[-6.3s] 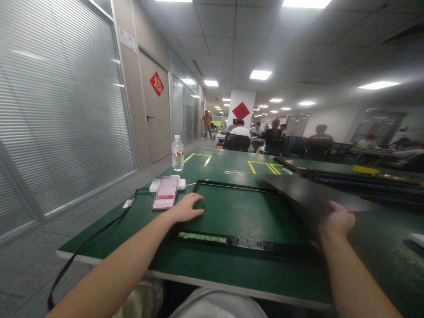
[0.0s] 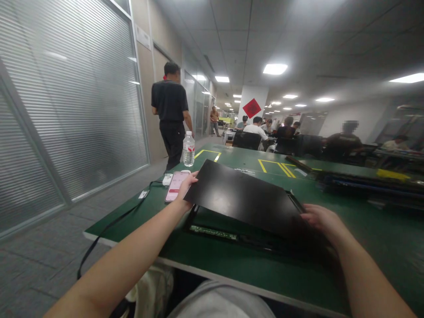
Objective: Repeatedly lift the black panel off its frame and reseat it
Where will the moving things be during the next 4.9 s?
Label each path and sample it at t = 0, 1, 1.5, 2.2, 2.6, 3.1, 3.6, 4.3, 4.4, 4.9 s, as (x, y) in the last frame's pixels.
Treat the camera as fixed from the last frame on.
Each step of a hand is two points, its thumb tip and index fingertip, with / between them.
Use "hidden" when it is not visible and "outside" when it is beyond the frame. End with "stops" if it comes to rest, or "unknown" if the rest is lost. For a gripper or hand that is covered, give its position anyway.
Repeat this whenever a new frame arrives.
thin black panel: (244, 196) (249, 203) stops
left hand: (199, 181)/(205, 170) (206, 190)/(206, 183) (209, 190)/(207, 182) (212, 192)/(210, 183) stops
right hand: (306, 209)/(303, 206) (310, 210)/(308, 211) stops

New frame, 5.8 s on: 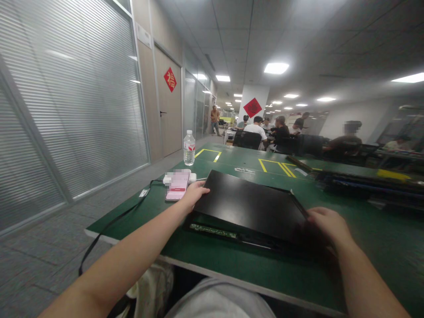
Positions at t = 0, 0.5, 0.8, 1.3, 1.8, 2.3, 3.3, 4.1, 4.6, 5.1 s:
left hand: (212, 191)/(212, 184) (211, 191)/(212, 183) (212, 191)/(212, 185) (211, 193)/(210, 186) (210, 194)/(210, 191) (208, 197)/(207, 198) (207, 198)/(206, 195) (208, 200)/(208, 193) (212, 217)/(220, 200) (203, 228)/(220, 203)
right hand: (311, 216)/(307, 214) (311, 216)/(307, 214) (310, 214)/(307, 214) (310, 214)/(306, 213) (310, 213)/(306, 214) (310, 213)/(306, 213) (309, 213)/(305, 213) (310, 215)/(304, 214) (304, 214)/(298, 211) (299, 218)/(292, 214)

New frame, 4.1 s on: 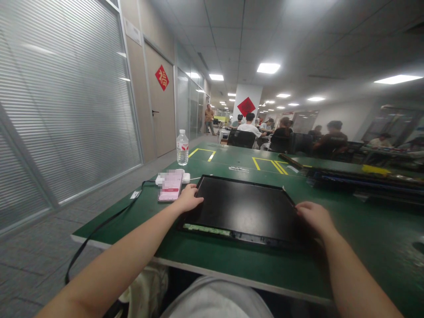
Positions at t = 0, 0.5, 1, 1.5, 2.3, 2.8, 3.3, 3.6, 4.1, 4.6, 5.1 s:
left hand: (202, 199)/(202, 192) (206, 216)/(214, 199) (197, 227)/(214, 202) (197, 226)/(217, 204) (205, 206)/(210, 198) (198, 197)/(201, 195) (196, 197)/(203, 196) (195, 196)/(202, 192) (202, 190)/(204, 181) (206, 190)/(201, 182) (205, 193)/(205, 185)
right hand: (301, 210)/(295, 210) (295, 210)/(290, 207) (291, 213)/(284, 209) (290, 213)/(284, 210) (292, 210)/(286, 207) (299, 216)/(290, 211) (298, 215)/(290, 211) (301, 217)/(291, 211) (302, 217)/(292, 211) (297, 215)/(291, 212) (298, 218)/(291, 212)

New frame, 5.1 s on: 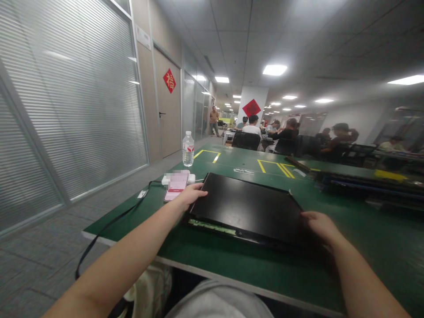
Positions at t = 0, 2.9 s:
thin black panel: (248, 207) (325, 199)
left hand: (210, 195)/(210, 186) (211, 207)/(214, 198)
right hand: (306, 224)/(298, 217) (343, 208)/(352, 209)

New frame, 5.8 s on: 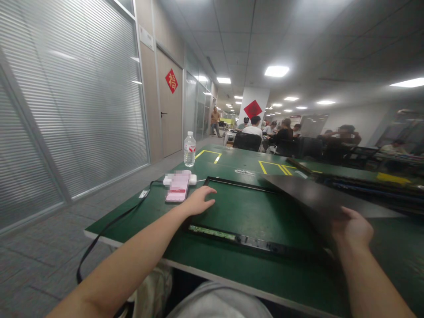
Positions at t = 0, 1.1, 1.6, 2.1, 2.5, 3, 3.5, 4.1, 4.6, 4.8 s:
thin black panel: (323, 199) (287, 194) (273, 197) (246, 193) (241, 192) (238, 192) (247, 197) (246, 202) stops
left hand: (214, 201)/(217, 194) (215, 191)/(213, 182) (212, 186)/(217, 180) (200, 175)/(204, 170) (199, 175)/(203, 170) (200, 176)/(204, 168) (208, 184)/(209, 176) (206, 192)/(206, 185) (209, 192)/(207, 185) (211, 193)/(209, 185)
right hand: (338, 210)/(348, 211) (345, 211)/(349, 207) (336, 208)/(336, 202) unknown

